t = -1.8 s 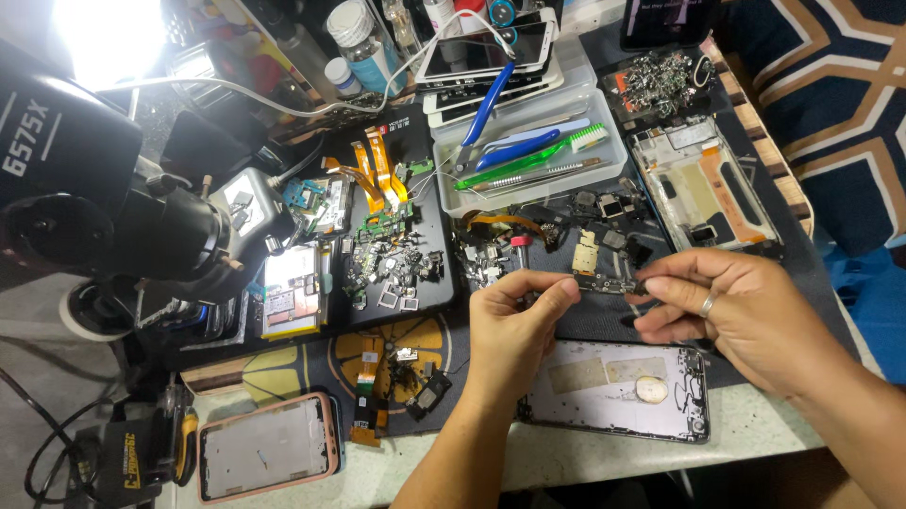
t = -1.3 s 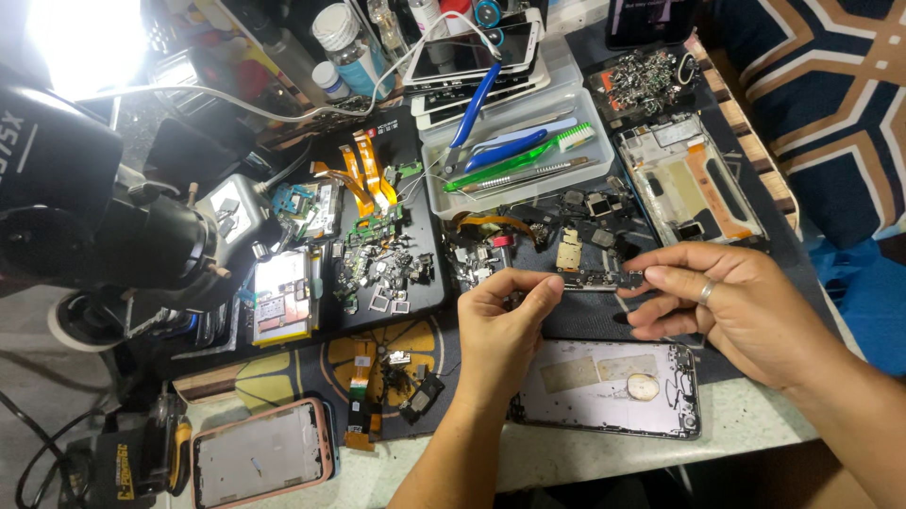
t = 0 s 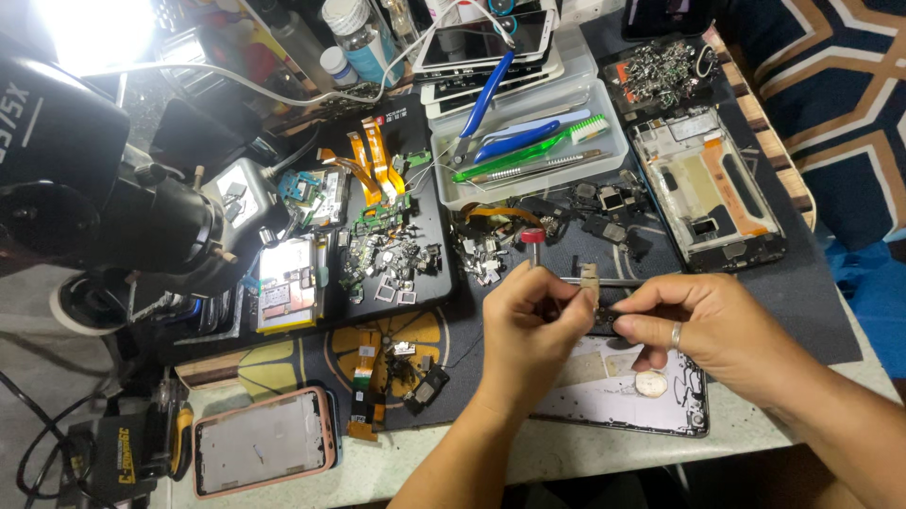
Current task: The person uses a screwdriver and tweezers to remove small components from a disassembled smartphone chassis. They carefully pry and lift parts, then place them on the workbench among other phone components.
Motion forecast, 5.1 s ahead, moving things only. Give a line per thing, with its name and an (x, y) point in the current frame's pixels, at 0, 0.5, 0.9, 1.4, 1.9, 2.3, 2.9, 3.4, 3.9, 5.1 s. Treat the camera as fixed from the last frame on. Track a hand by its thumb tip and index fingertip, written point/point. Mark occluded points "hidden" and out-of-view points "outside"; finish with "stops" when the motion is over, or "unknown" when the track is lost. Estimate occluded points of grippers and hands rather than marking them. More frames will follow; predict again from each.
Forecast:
red-capped precision screwdriver: (534, 254) (542, 260) (543, 260) (533, 256) (531, 257) (536, 258) (538, 258) (532, 261) (535, 260) (570, 287)
small circuit board with flex tab: (596, 304) (606, 291) (606, 293) (599, 305) (598, 310) (596, 331) (601, 324) (600, 313) (598, 306) (616, 274)
left hand: (592, 296)/(575, 308) (585, 293)/(591, 292) (588, 297)/(591, 296) (581, 288)/(581, 295) (583, 290)/(580, 293) (579, 288)/(572, 302) (580, 289)/(582, 301) (573, 288)/(581, 284) (573, 283)/(583, 275) (588, 299)/(604, 282)
right hand: (621, 324)/(617, 326) (638, 309)/(629, 308) (637, 311)/(628, 310) (630, 321)/(612, 306) (629, 325)/(611, 309) (625, 342)/(606, 333) (632, 337)/(613, 318) (635, 327)/(613, 315) (632, 326)/(610, 311) (647, 298)/(623, 272)

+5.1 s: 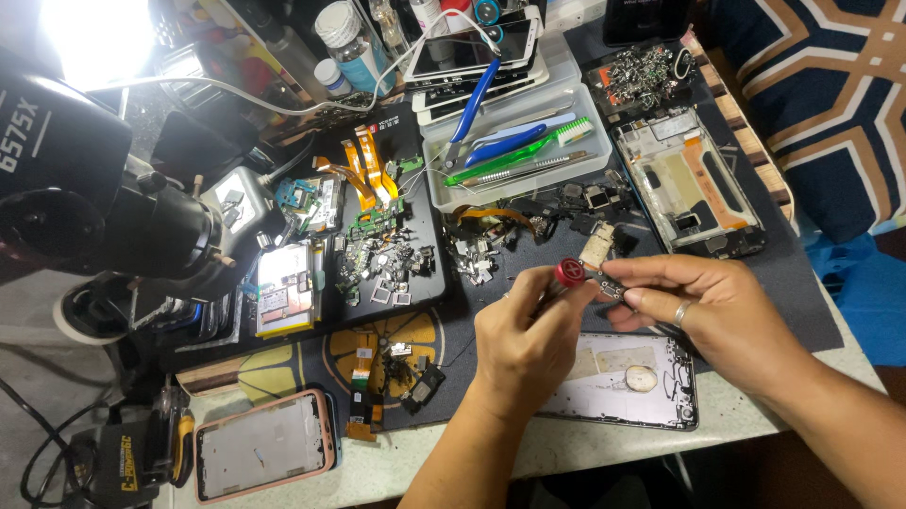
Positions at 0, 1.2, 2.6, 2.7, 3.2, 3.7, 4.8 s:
red-capped precision screwdriver: (558, 284) (541, 267) (525, 266) (522, 268) (527, 271) (535, 270) (540, 269)
small circuit board with flex tab: (603, 271) (617, 303) (624, 295) (622, 296) (618, 296) (620, 307) (635, 305)
left hand: (576, 296)/(590, 279) (602, 331)/(595, 302) (586, 326)/(583, 299) (585, 327)/(581, 293) (586, 324)/(583, 303) (593, 328)/(587, 308) (594, 324)/(580, 321)
right hand: (635, 295)/(611, 270) (637, 309)/(626, 258) (637, 305)/(624, 289) (639, 301)/(628, 284) (639, 296)/(628, 285) (631, 316)/(626, 305) (652, 313)/(637, 298)

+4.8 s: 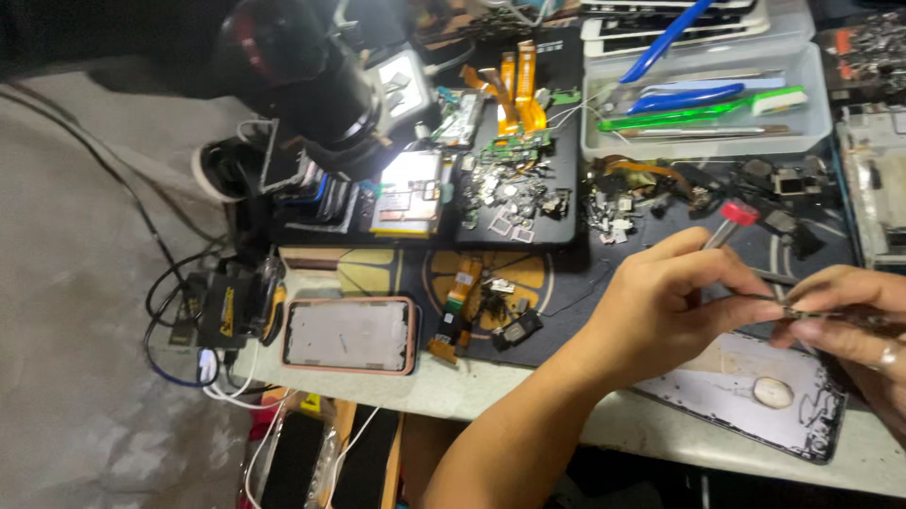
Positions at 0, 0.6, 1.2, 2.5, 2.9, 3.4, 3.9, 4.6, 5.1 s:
red-capped precision screwdriver: (719, 238) (467, 218) (528, 358) (477, 298) (449, 268) (638, 196) (726, 160) (627, 319) (623, 330)
small circuit board with flex tab: (807, 312) (712, 360) (634, 399) (672, 374) (672, 380) (670, 393) (669, 390) (683, 350) (679, 363)
thin black strip component: hidden (556, 251) (564, 380) (531, 302) (511, 277) (701, 236) hidden hidden hidden
left hand: (767, 313)/(751, 305) (527, 271)/(524, 250) (574, 394)/(563, 371) (510, 316)/(514, 323) (482, 287)/(483, 283) (665, 231)/(663, 227) (729, 200)/(743, 186) (669, 371)/(669, 332) (666, 376)/(665, 362)
right hand: (807, 331)/(794, 310) (785, 335)/(782, 285) (695, 413)/(672, 385) (734, 375)/(721, 352) (726, 382)/(716, 359) (721, 391)/(707, 371) (721, 391)/(698, 375) (736, 358)/(725, 312) (729, 369)/(716, 330)

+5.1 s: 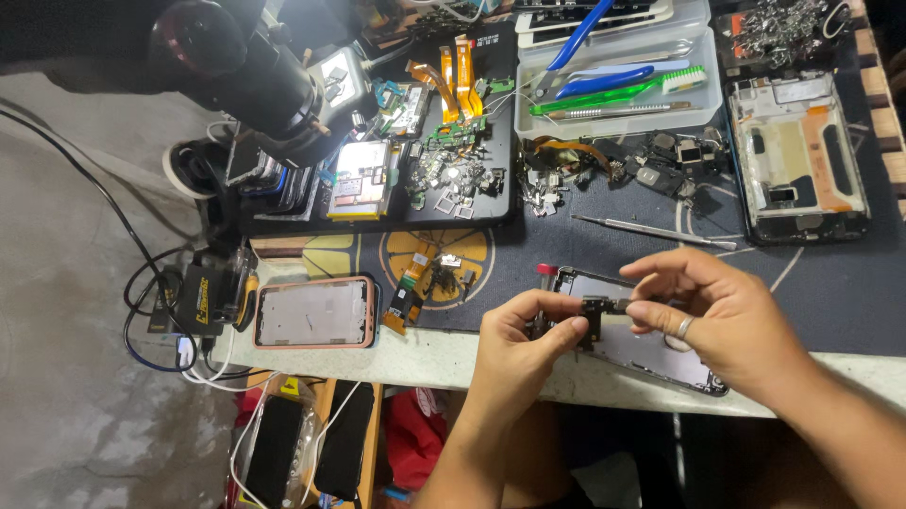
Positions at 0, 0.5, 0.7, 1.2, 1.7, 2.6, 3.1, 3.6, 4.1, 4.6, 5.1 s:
red-capped precision screwdriver: (545, 284) (521, 288) (482, 293) (462, 267) (459, 267) (445, 268) (456, 268) (584, 294) (540, 272) (534, 281) (533, 281)
small circuit board with flex tab: (597, 311) (597, 309) (636, 278) (683, 157) (615, 140) (633, 176) stops
silver phone back housing: (640, 335) (640, 335) (640, 335) (640, 335) (640, 335) (640, 335) (640, 335) (643, 389) (650, 326) (690, 297) (689, 297)
left hand: (582, 323)/(583, 311) (567, 320)/(563, 303) (527, 309)/(525, 297) (495, 293)/(500, 287) (493, 293)/(498, 289) (492, 290)/(476, 288) (494, 292)/(480, 291) (602, 309)/(592, 303) (589, 293)/(569, 301) (601, 313)/(577, 277) (599, 314)/(575, 278)
right hand: (640, 312)/(630, 279) (631, 317)/(628, 297) (676, 291)/(673, 278) (734, 173)/(747, 150) (649, 121)/(633, 111) (775, 266)/(791, 265) (717, 396)/(695, 316) (697, 361)/(705, 308) (684, 411)/(670, 348) (739, 348)/(744, 258) (741, 347)/(736, 256)

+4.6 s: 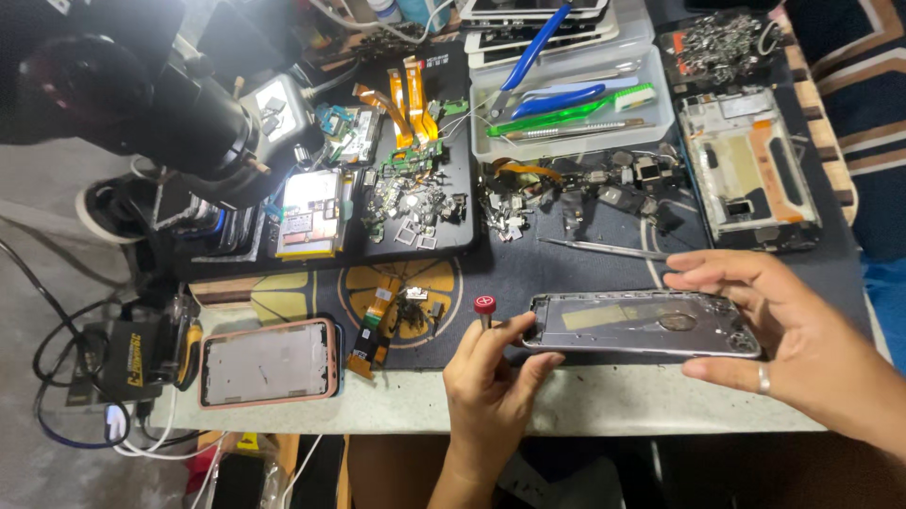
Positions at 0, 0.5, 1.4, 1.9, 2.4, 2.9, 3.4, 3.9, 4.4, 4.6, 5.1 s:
red-capped precision screwdriver: (486, 322) (485, 322) (479, 335) (429, 350) (531, 365) (531, 353) (469, 317) (466, 233) (581, 365) (604, 396) (623, 365)
silver phone back housing: (640, 325) (641, 325) (623, 299) (616, 385) (654, 420) (650, 420) (674, 418) (683, 403) (672, 392) stops
left hand: (556, 351)/(529, 315) (554, 352)/(526, 316) (549, 361)/(523, 317) (483, 376)/(468, 344) (579, 403)/(576, 373) (566, 390)/(569, 366) (481, 337)/(478, 324) (518, 227)/(508, 206) (595, 365)/(616, 358) (607, 374)/(653, 395) (622, 378)/(670, 395)
right hand: (691, 373)/(686, 284) (693, 371)/(679, 280) (717, 319)/(768, 186) (686, 319)/(672, 259) (626, 325)/(609, 309) (627, 326)/(611, 314) (632, 313)/(622, 318) (631, 306)/(627, 297) (621, 302)/(616, 291) stops

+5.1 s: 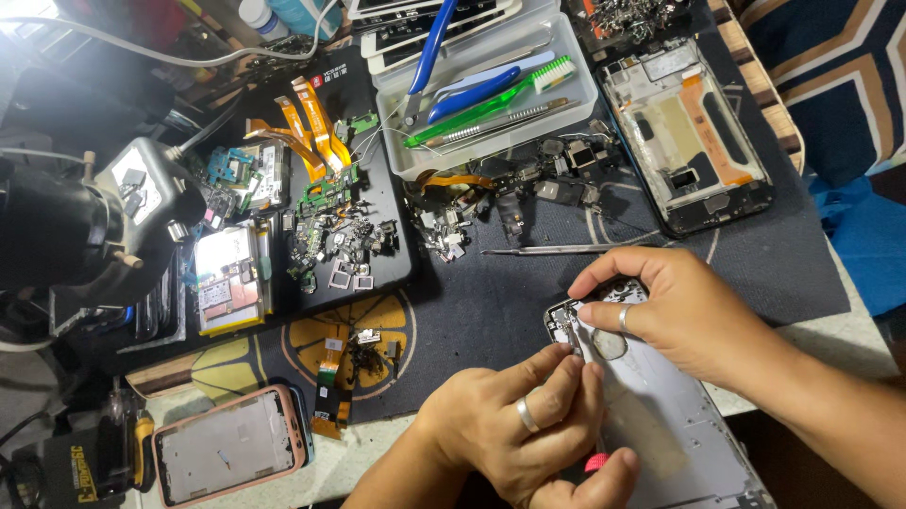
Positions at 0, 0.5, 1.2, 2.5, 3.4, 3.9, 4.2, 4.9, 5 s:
red-capped precision screwdriver: (587, 410) (594, 400) (575, 359) (575, 356) (569, 363) (572, 357) (565, 353) (570, 360) (571, 360)
left hand: (590, 421)/(641, 445) (604, 435)/(641, 447) (593, 448)/(584, 443) (611, 427)/(593, 419) (583, 396)/(576, 401) (598, 407)/(586, 424) (595, 419)/(580, 429) (582, 405)/(573, 430) (578, 400)/(569, 426)

